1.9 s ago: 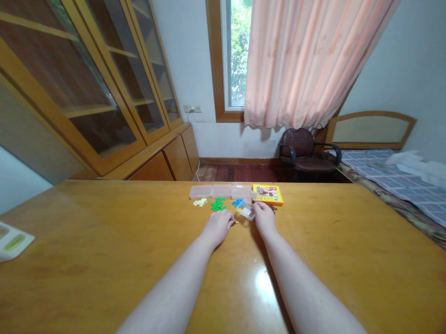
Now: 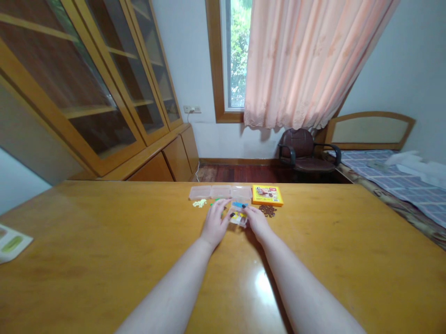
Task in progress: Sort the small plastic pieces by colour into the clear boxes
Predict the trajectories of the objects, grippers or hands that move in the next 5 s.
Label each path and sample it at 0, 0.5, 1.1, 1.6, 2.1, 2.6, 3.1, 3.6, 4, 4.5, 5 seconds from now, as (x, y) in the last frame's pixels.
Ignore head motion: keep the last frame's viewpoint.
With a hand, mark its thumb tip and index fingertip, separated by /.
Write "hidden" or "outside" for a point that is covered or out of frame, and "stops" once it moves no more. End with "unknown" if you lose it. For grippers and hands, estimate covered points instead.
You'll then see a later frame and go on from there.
small clear plastic box: (238, 218) (236, 213) (233, 210) (233, 210) (234, 211) (224, 207) (179, 202) (171, 201) stops
left hand: (230, 213)/(231, 200) (236, 219)/(229, 197) (234, 217)/(225, 195) (230, 212)/(227, 198) (230, 214)/(232, 200) (228, 213)/(227, 201) (180, 205)/(177, 198) (185, 206)/(180, 198) (183, 208)/(171, 200) (188, 202)/(178, 194) (200, 206)/(198, 194)

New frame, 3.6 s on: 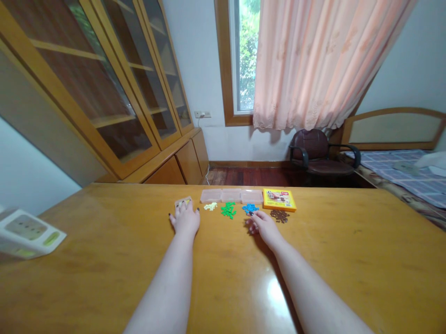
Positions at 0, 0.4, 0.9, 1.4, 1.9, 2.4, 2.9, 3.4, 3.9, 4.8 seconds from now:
clear hinged plastic box: (210, 196) (210, 196) (210, 196) (210, 196) (211, 196) (210, 201) (209, 204) (210, 219) (223, 231) (256, 202)
bunch of cream plastic pieces: (210, 206) (210, 206) (210, 206) (210, 206) (210, 206) (214, 211) (213, 215) (207, 228) hidden hidden
left hand: (197, 209)/(192, 200) (195, 210)/(184, 202) (199, 205)/(190, 196) (211, 209)/(209, 197) (212, 211)/(213, 200) (208, 213)/(218, 202) (208, 211)/(214, 200) (221, 232)/(218, 213) (225, 238)/(223, 221) (234, 251)/(229, 224)
right hand: (250, 214)/(251, 219) (250, 214)/(251, 219) (250, 214)/(251, 219) (249, 217)/(250, 219) (249, 216)/(249, 220) (249, 217)/(250, 219) (249, 215)/(250, 219) (249, 214)/(250, 218) (247, 216)/(247, 216) (255, 209)/(260, 199)

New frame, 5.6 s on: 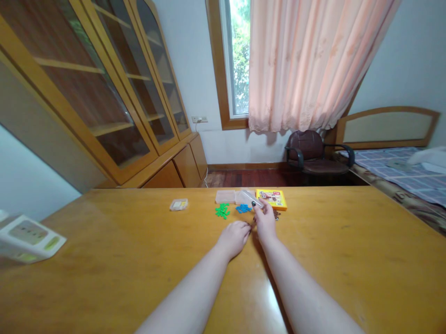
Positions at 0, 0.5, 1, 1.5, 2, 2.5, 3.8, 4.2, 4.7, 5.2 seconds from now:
clear hinged plastic box: (252, 199) (245, 205) (247, 208) (247, 211) (247, 214) (248, 216) (250, 211) (250, 212) (251, 211) (247, 211)
left hand: (248, 233)/(252, 231) (242, 228)/(245, 230) (214, 204)/(221, 202) (238, 206)/(238, 202) (240, 212)/(242, 205) (241, 211)/(241, 205) (248, 216)/(240, 197) (248, 216)/(240, 198) (247, 216)/(242, 199) (242, 212)/(241, 204)
right hand: (253, 205)/(258, 200) (251, 208)/(254, 204) (258, 208)/(253, 207) (246, 216)/(248, 206) (246, 218)/(249, 214) (246, 218)/(246, 215) (251, 215)/(262, 203) (251, 215)/(261, 204) (250, 214)/(258, 208) (248, 216)/(253, 208)

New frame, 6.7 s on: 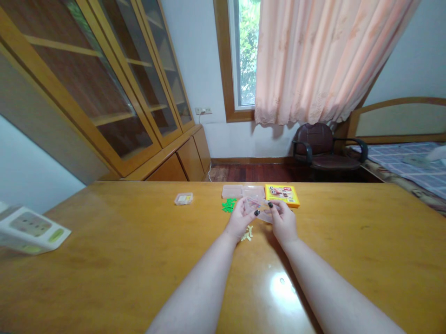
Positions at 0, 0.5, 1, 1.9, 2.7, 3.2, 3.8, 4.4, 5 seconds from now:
left hand: (257, 211)/(252, 199) (245, 201)/(247, 194) (250, 201)/(248, 195) (240, 211)/(239, 213) (246, 221)/(247, 222) (245, 214)/(247, 214) (252, 227)/(254, 227) (249, 225)/(250, 226) (249, 216)/(250, 215)
right hand: (269, 205)/(267, 204) (278, 199)/(271, 204) (284, 195)/(275, 201) (265, 203)/(262, 206) (264, 204)/(262, 209) (263, 206)/(261, 210) (270, 201)/(267, 207) (269, 202)/(267, 207) (263, 205)/(261, 210)

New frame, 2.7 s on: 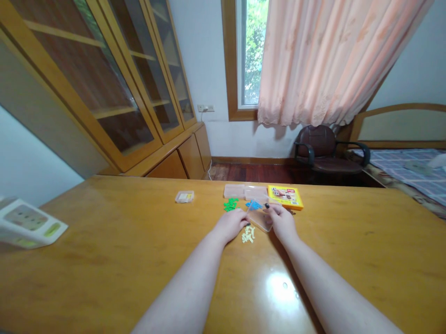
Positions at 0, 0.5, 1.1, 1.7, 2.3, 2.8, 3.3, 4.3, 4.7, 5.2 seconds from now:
clear hinged plastic box: (259, 219) (259, 221) (262, 217) (261, 217) (259, 222) (264, 211) (263, 212) (263, 213) (261, 221) (264, 211)
left hand: (247, 223)/(248, 223) (247, 215)/(249, 215) (254, 229)/(256, 229) (251, 227)/(251, 228) (251, 218)/(252, 217) (253, 230)/(255, 231) (251, 228)/(251, 227) (251, 217)/(249, 217) (251, 218)/(253, 218) (246, 213)/(247, 211)
right hand: (267, 206)/(264, 211) (265, 208)/(263, 212) (273, 203)/(269, 209) (272, 204)/(269, 209) (266, 207)/(264, 212) (275, 202)/(272, 206) (275, 202)/(271, 206) (273, 203)/(270, 207) (268, 206)/(265, 212) (276, 202)/(271, 206)

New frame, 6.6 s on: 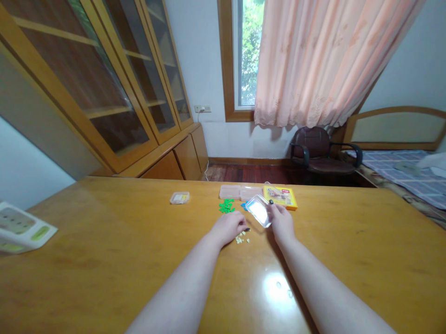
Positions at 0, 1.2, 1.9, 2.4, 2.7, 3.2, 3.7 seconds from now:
clear hinged plastic box: (259, 212) (259, 213) (259, 213) (259, 213) (259, 213) (258, 214) (255, 221)
left hand: (247, 227)/(244, 228) (242, 214)/(243, 215) (246, 227)/(247, 227) (243, 223)/(244, 224) (244, 221)/(244, 223) (236, 208)/(239, 208) (245, 215)/(246, 215)

